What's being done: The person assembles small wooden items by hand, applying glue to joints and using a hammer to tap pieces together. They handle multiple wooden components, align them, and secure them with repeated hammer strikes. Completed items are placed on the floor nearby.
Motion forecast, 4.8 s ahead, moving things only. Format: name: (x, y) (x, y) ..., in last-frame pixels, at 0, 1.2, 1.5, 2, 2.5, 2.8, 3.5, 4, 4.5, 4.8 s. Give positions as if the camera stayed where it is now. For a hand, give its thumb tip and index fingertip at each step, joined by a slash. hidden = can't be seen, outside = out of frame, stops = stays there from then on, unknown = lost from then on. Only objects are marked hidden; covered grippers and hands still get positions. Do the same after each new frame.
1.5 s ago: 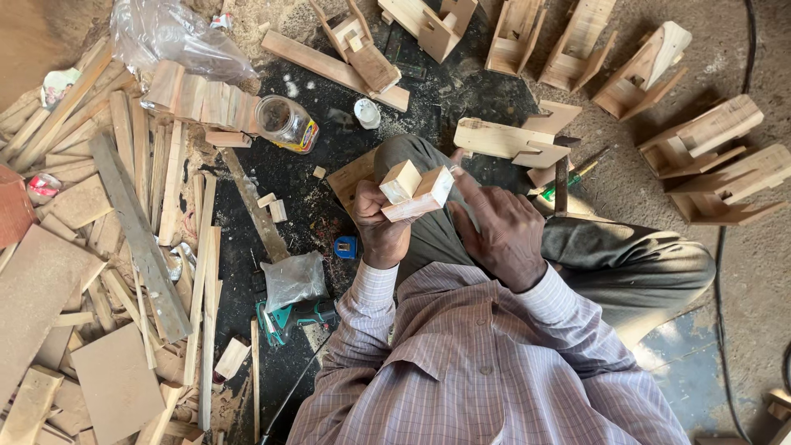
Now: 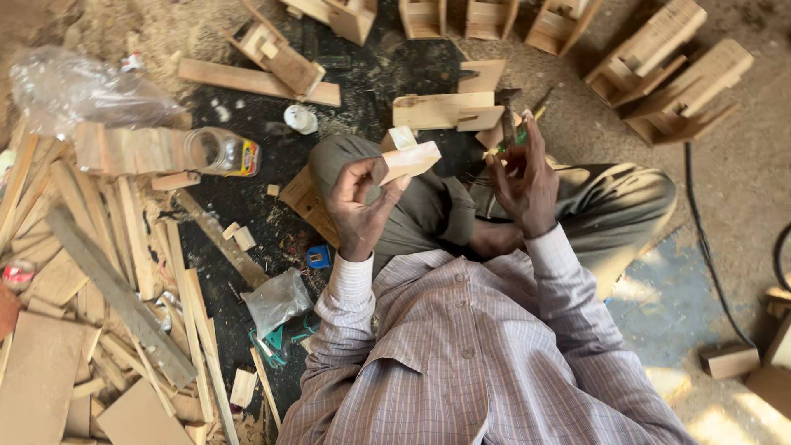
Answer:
small stepped wooden block: (407, 156) (468, 91) (466, 88) (469, 93) (468, 98) (466, 104) (471, 112) (476, 111) stops
wooden toy body with notched side panels: (455, 106) (440, 113) (436, 114) (438, 114) (437, 120) (436, 125) (442, 134) (445, 132) (452, 132) (456, 135)
hammer with wooden handle: (508, 121) (508, 121) (508, 121) (508, 121) (508, 121) (508, 121) (508, 121) (505, 127) (532, 130) (524, 132)
left hand: (402, 180)/(384, 161) (444, 98)/(431, 97) (449, 98)/(435, 97) (452, 107)/(432, 103) (456, 120)/(442, 118) (458, 126)/(441, 123) (468, 135)/(449, 130) (479, 133)/(452, 126) (491, 142)/(459, 128) (498, 145)/(461, 129)
right hand: (492, 159)/(532, 115) (441, 136)/(488, 102) (444, 132)/(491, 103) (453, 137)/(500, 104) (454, 149)/(509, 111) (458, 155)/(510, 118) (472, 165)/(519, 127) (490, 159)/(539, 119) (518, 168)/(539, 159) (530, 175)/(548, 151)

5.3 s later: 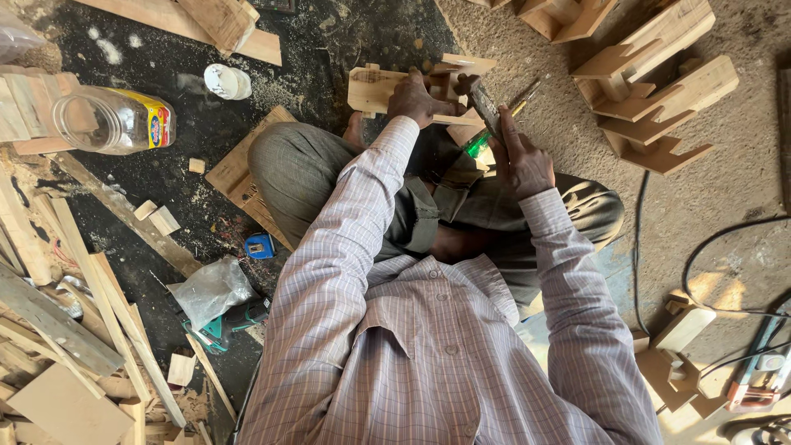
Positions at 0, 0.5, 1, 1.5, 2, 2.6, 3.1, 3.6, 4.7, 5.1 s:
small stepped wooden block: (447, 89) (450, 90) (449, 92) (449, 92) (449, 92) (449, 92) (461, 101) (472, 122) stops
wooden toy body with notched side panels: (423, 93) (418, 91) (418, 87) (412, 79) (407, 78) (402, 71) (427, 84) (435, 90) (445, 95) (445, 97)
hammer with wooden handle: (483, 109) (483, 117) (510, 146) (517, 138) (513, 137) (517, 139) (524, 140) (518, 138) (502, 148) (502, 148)
left hand: (469, 114)/(419, 76) (458, 109)/(421, 80) (444, 87)/(408, 53) (427, 43)/(426, 31) (434, 99)/(430, 93) (374, 91)/(387, 36) (420, 108)/(440, 30) (437, 113)/(449, 40) (438, 122)/(460, 48) (439, 122)/(462, 49)
right hand: (492, 143)/(507, 108) (480, 144)/(495, 108) (497, 174)/(523, 146) (494, 165)/(519, 141) (491, 160)/(516, 137) (489, 159)/(515, 134) (499, 161)/(527, 138) (503, 160)/(514, 135) (494, 167)/(502, 144) (495, 168)/(502, 146)

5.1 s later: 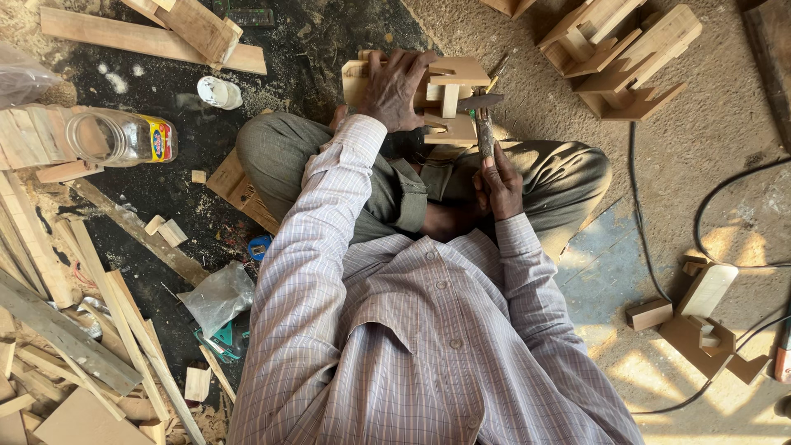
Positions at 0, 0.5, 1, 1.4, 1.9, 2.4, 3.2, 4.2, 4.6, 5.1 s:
wooden toy body with notched side panels: (428, 94) (429, 96) (415, 89) (376, 67) (384, 79) (393, 74) (393, 74) (393, 74) (393, 74) (400, 77)
hammer with wooden handle: (484, 127) (488, 122) (494, 120) (496, 122) (500, 125) (537, 99) (556, 70) (522, 110) (515, 119) (505, 128)
left hand: (427, 123)/(437, 48) (427, 129)/(437, 54) (420, 114)/(417, 39) (361, 43)/(371, 9) (377, 51)/(390, 22) (309, 128)/(295, 115) (239, 231)/(225, 234) (200, 201)/(196, 187) (395, 56)/(401, 45) (416, 55)/(414, 37)
right hand: (487, 158)/(492, 137) (491, 154)/(493, 132) (495, 150)/(499, 128) (496, 151)/(499, 130) (501, 153)/(505, 132) (538, 127)/(539, 109) (554, 101)/(548, 86) (520, 140)/(526, 119) (511, 150)/(519, 129) (501, 160)/(509, 140)

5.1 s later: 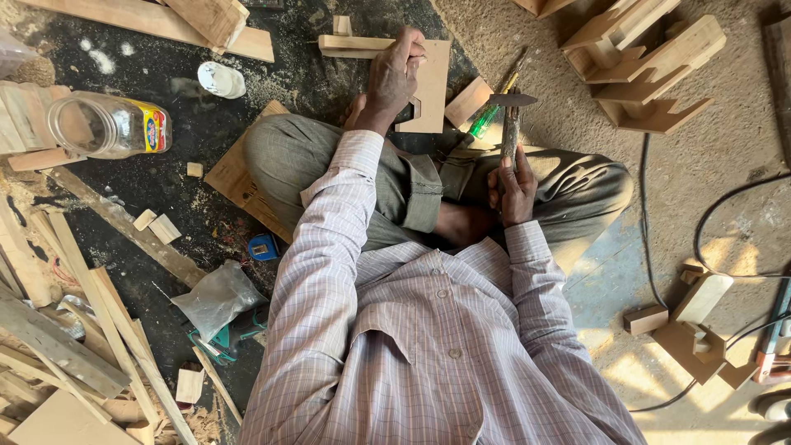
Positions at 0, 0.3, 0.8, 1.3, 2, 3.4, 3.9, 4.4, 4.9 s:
hammer with wooden handle: (510, 127) (506, 130) (484, 110) (473, 83) (472, 80) (474, 89) (486, 84) (461, 83) (460, 82)
left hand: (426, 46)/(426, 27) (421, 51)/(419, 32) (427, 59)/(420, 40) (433, 57)/(425, 41) (443, 63)/(423, 38) (401, 88)/(408, 17) (400, 92)/(418, 26) (399, 96)/(418, 30) (397, 99)/(417, 30)
right hand: (506, 159)/(513, 139) (505, 162)/(513, 141) (482, 145)/(506, 114) (474, 124)/(494, 90) (473, 121)/(495, 87) (473, 128)/(496, 95) (479, 124)/(501, 93) (472, 122)/(491, 89) (466, 128)/(485, 95)

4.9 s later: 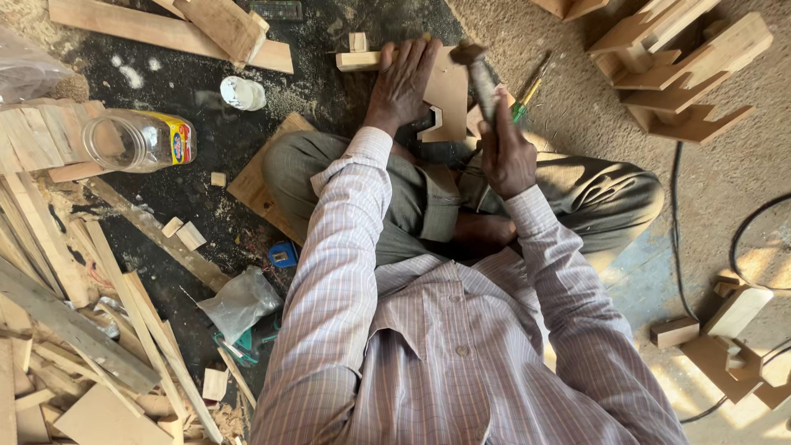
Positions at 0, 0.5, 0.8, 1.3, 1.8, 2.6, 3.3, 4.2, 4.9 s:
wooden toy body with notched side panels: (426, 78) (429, 77) (431, 78) (430, 76) (430, 76) (454, 49) (458, 172) (631, 124) (557, 74)
hammer with wooden handle: (481, 84) (510, 94) (530, 91) (475, 82) (469, 90) (552, 112) (484, 71) (716, 125) (611, 67)
flat pinkish wooden block: (476, 117) (476, 117) (476, 117) (476, 117) (476, 117) hidden hidden (492, 88) (451, 93)
left hand: (416, 102)/(436, 31) (428, 94)/(441, 29) (423, 94)/(440, 26) (427, 100)/(443, 29) (424, 99)/(442, 30) (452, 40)/outside (454, 206)/(469, 104) (491, 112)/(475, 72) (451, 97)/(446, 78)
right hand: (486, 131)/(507, 98) (494, 132)/(520, 99) (499, 132)/(524, 103) (488, 126)/(499, 92) (490, 118)/(503, 87) (521, 149)/(530, 131) (523, 137)/(487, 128) (638, 160)/(684, 133) (543, 105)/(600, 67)

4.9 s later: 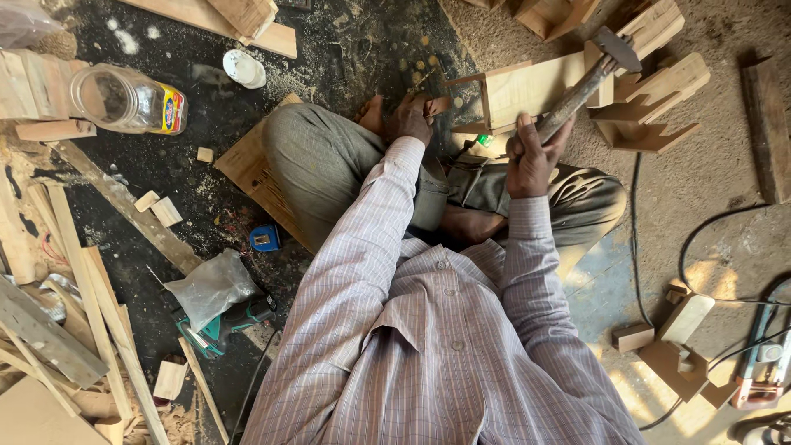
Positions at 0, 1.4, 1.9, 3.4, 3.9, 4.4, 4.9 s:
wooden toy body with notched side panels: (534, 94) (510, 65) (513, 58) (484, 85) (475, 88) stops
hammer with wooden handle: (581, 91) (537, 57) (547, 65) (503, 81) (491, 82) stops
left hand: (436, 111)/(432, 92) (399, 122)/(390, 100) (235, 237)/(227, 231) (429, 100)/(435, 96) (434, 105)/(440, 102) stops
right hand: (522, 119)/(571, 92) (497, 89)/(544, 62) (512, 81)/(558, 52) (464, 113)/(508, 89) (452, 117)/(497, 93) stops

